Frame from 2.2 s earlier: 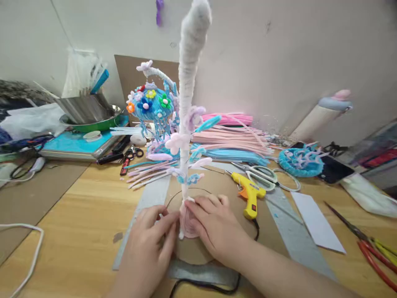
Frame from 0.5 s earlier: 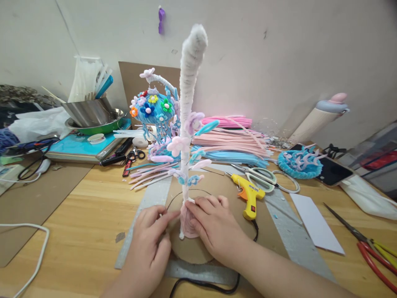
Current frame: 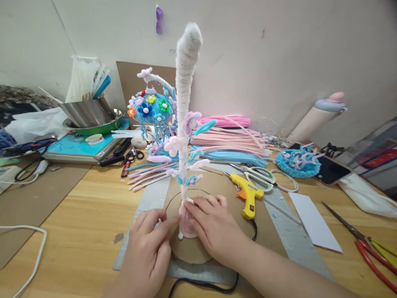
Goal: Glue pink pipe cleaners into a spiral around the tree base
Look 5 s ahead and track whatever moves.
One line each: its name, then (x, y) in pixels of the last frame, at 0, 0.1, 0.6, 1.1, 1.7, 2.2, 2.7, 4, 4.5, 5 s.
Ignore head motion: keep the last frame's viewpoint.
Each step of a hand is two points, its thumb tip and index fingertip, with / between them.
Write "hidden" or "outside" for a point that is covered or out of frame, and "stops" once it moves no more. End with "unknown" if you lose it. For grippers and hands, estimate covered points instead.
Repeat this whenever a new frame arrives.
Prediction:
white pipe cleaner tree on round cardboard base: (183, 153) (184, 153) (183, 153) (183, 152) (183, 153) (182, 154) (185, 158) (200, 157) (201, 156) (201, 154)
left hand: (166, 235)/(183, 217) (168, 237)/(185, 221) (166, 248)/(187, 230) (170, 246)/(189, 234) (170, 243)/(188, 222) (173, 235)/(189, 218) (163, 229)/(172, 203) (196, 205)/(200, 206) (196, 207)/(199, 206) (185, 198)/(196, 199)
right hand: (192, 218)/(183, 207) (192, 217)/(183, 206) (192, 218)/(183, 206) (192, 218)/(183, 206) (192, 218)/(183, 205) (192, 219)/(183, 205) (196, 218)/(187, 206) (211, 205)/(199, 197) (208, 204)/(197, 197) (208, 206)/(196, 198)

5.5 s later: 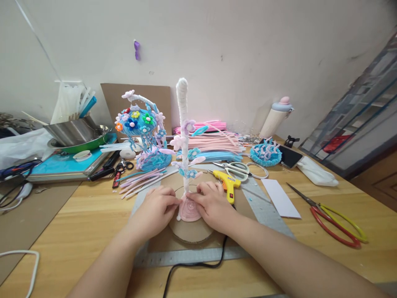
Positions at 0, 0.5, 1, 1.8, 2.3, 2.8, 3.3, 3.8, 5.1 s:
left hand: (177, 205)/(184, 208) (182, 204)/(181, 204) (184, 199)/(182, 196) (163, 176)/(160, 195) (170, 180)/(167, 187) (179, 189)/(175, 199) (178, 186)/(177, 197) (176, 185)/(173, 195) (172, 183)/(168, 193)

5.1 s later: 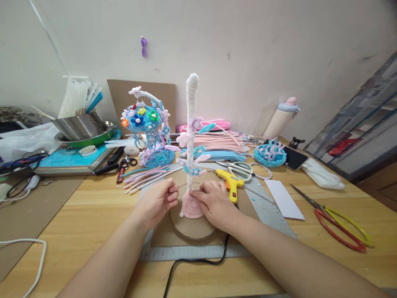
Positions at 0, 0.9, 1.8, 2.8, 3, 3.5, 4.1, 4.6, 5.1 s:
left hand: (176, 179)/(171, 189) (163, 178)/(163, 183) (183, 204)/(189, 208) (185, 204)/(186, 200) (186, 208)/(188, 201) (185, 196)/(189, 199) (187, 194)/(181, 206) (182, 186)/(172, 203) (163, 182)/(164, 185)
right hand: (198, 200)/(189, 193) (198, 199)/(189, 193) (189, 217)/(188, 193) (191, 215)/(188, 194) (194, 214)/(189, 195) stops

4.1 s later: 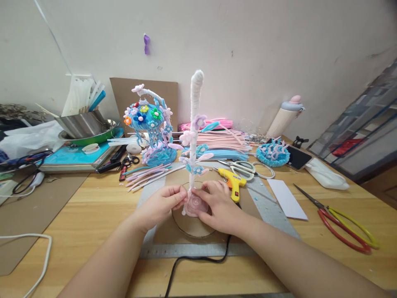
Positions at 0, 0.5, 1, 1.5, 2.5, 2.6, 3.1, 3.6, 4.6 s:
left hand: (189, 192)/(184, 204) (184, 184)/(174, 201) (165, 180)/(167, 183) (181, 199)/(196, 203) (187, 198)/(193, 197) (188, 197)/(193, 196) (194, 213)/(195, 188) stops
right hand: (199, 212)/(192, 192) (199, 212)/(191, 192) (199, 212)/(191, 192) (198, 212)/(191, 193) (197, 214)/(194, 190) (195, 213)/(198, 186) (201, 226)/(201, 194) (199, 214)/(197, 193) (200, 217)/(196, 193)

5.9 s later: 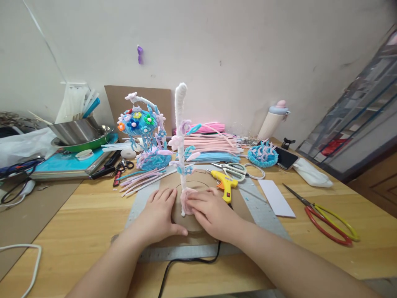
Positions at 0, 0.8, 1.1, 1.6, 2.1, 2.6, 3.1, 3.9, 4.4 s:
white pipe cleaner tree on round cardboard base: (181, 157) (178, 157) (178, 157) (178, 156) (178, 156) (178, 157) (177, 156) (189, 154) (190, 154)
left hand: (187, 235)/(181, 192) (175, 199)/(180, 199) (181, 202)/(190, 202) (176, 201)/(184, 198) (185, 207)/(196, 206) (186, 208)/(197, 207) (177, 201)/(185, 196) (169, 195)/(173, 191) (187, 229)/(191, 209)
right hand: (194, 209)/(182, 207) (190, 208)/(181, 194) (193, 209)/(189, 190) (205, 219)/(187, 204) (196, 207)/(193, 208) (194, 206)/(195, 207) (206, 188)/(198, 180) (199, 199)/(193, 193) (199, 204)/(191, 195)

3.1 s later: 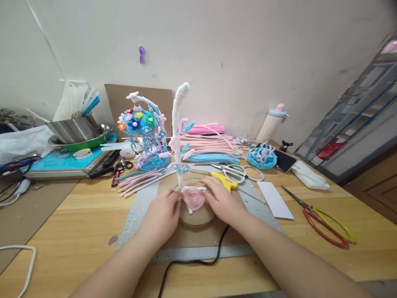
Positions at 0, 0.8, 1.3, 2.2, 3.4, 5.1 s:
white pipe cleaner tree on round cardboard base: (177, 156) (190, 155) stops
left hand: (177, 203)/(185, 197) (169, 197)/(173, 192) (187, 230)/(191, 211) (178, 214)/(182, 199) (187, 202)/(195, 189) (184, 202)/(193, 188)
right hand: (206, 190)/(198, 181) (200, 200)/(193, 195) (200, 205)/(191, 197) (185, 222)/(178, 206) (251, 171)/(248, 172) (222, 131)/(221, 130)

